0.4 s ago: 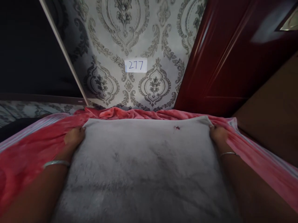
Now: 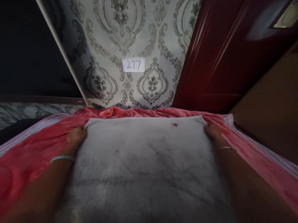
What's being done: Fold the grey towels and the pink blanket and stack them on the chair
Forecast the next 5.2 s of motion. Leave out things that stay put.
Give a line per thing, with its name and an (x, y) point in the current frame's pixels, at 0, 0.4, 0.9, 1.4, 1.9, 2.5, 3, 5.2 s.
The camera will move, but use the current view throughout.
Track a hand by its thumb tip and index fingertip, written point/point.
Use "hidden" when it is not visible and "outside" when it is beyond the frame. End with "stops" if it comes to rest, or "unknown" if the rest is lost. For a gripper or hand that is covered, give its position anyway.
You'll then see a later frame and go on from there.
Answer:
grey towel: (145, 173) (146, 170) (146, 170) (155, 179) (160, 174) (155, 183) (152, 175) (158, 206)
left hand: (85, 128)/(82, 130) (111, 146)/(111, 136) (77, 167)/(81, 153) (45, 194)/(44, 190) (34, 196)/(37, 195) (28, 202)/(36, 197) (25, 202)/(37, 196) outside/(25, 213)
right hand: (204, 125)/(207, 124) (170, 153)/(168, 141) (230, 172)/(231, 161) (285, 204)/(286, 207) unknown

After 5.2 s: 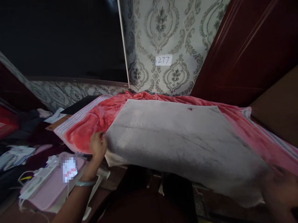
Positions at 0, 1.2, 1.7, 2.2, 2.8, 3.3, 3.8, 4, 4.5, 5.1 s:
grey towel: (171, 140) (168, 132) stops
left hand: (108, 134)/(108, 130) (134, 107)/(130, 104) (137, 106)/(136, 102) (133, 121)/(132, 115) (123, 129)/(121, 123) (151, 137)/(150, 128) (121, 131)/(120, 124) (152, 149)/(154, 139) (124, 143)/(123, 132) (139, 137)/(138, 128)

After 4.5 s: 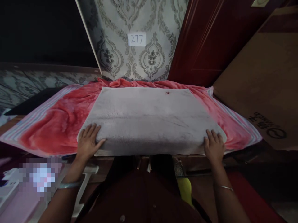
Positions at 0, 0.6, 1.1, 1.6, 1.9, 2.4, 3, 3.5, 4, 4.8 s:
left hand: (104, 137)/(100, 126) (120, 128)/(118, 120) (108, 114)/(103, 109) (112, 106)/(109, 102) (111, 105)/(108, 102) (110, 105)/(107, 101) (109, 104)/(106, 101) (109, 106)/(106, 102) (111, 106)/(108, 101) (115, 106)/(113, 102)
right hand: (206, 136)/(206, 130) (166, 129)/(166, 123) (190, 119)/(193, 116) (171, 118)/(170, 112) (185, 108)/(189, 106) (179, 103)/(179, 100) (178, 96)/(177, 93) (181, 92)/(182, 92) (147, 111)/(143, 105) (180, 115)/(180, 110)

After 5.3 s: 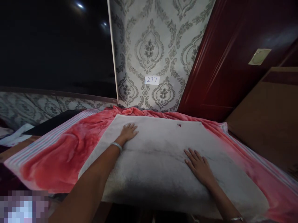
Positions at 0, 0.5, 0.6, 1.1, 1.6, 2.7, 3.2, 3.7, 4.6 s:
grey towel: (159, 157) (159, 157) (159, 157) (159, 157) (159, 157) (159, 157) (164, 156) stops
left hand: (137, 132)/(137, 127) (126, 131)/(125, 127) (136, 142)/(137, 136) (117, 149)/(117, 141) (97, 153)/(97, 148) (101, 142)/(104, 138) (101, 146)/(103, 143) (106, 151)/(109, 146) (101, 144)/(103, 145)
right hand: (186, 160)/(184, 151) (186, 160)/(184, 151) (186, 159)/(185, 150) (187, 159)/(186, 150) (215, 166)/(214, 160) (233, 161)/(231, 153) (237, 165)/(235, 160) (228, 160)/(227, 156) (236, 162)/(233, 159)

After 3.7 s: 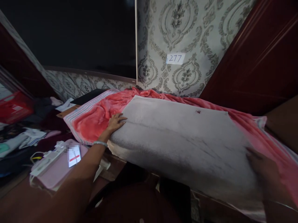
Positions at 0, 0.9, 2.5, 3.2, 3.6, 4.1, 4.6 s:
grey towel: (177, 138) (175, 137) (163, 133) (171, 137) (172, 141) (178, 128) (183, 103)
left hand: (124, 122)/(126, 119) (120, 116)/(122, 117) unknown
right hand: (247, 152)/(248, 149) (258, 154)/(255, 151) (238, 149)/(233, 146) (268, 160)/(262, 158) outside outside outside

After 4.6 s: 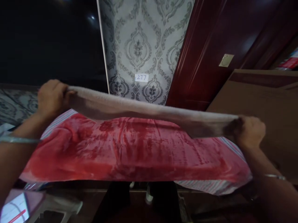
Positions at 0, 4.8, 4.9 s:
grey towel: (154, 114) (146, 144) (147, 144)
left hand: (75, 90)/(70, 92) (81, 138)/(80, 144) (78, 141)/(77, 147)
right hand: (237, 121)/(233, 119) (206, 148)/(205, 154) (210, 153)/(211, 158)

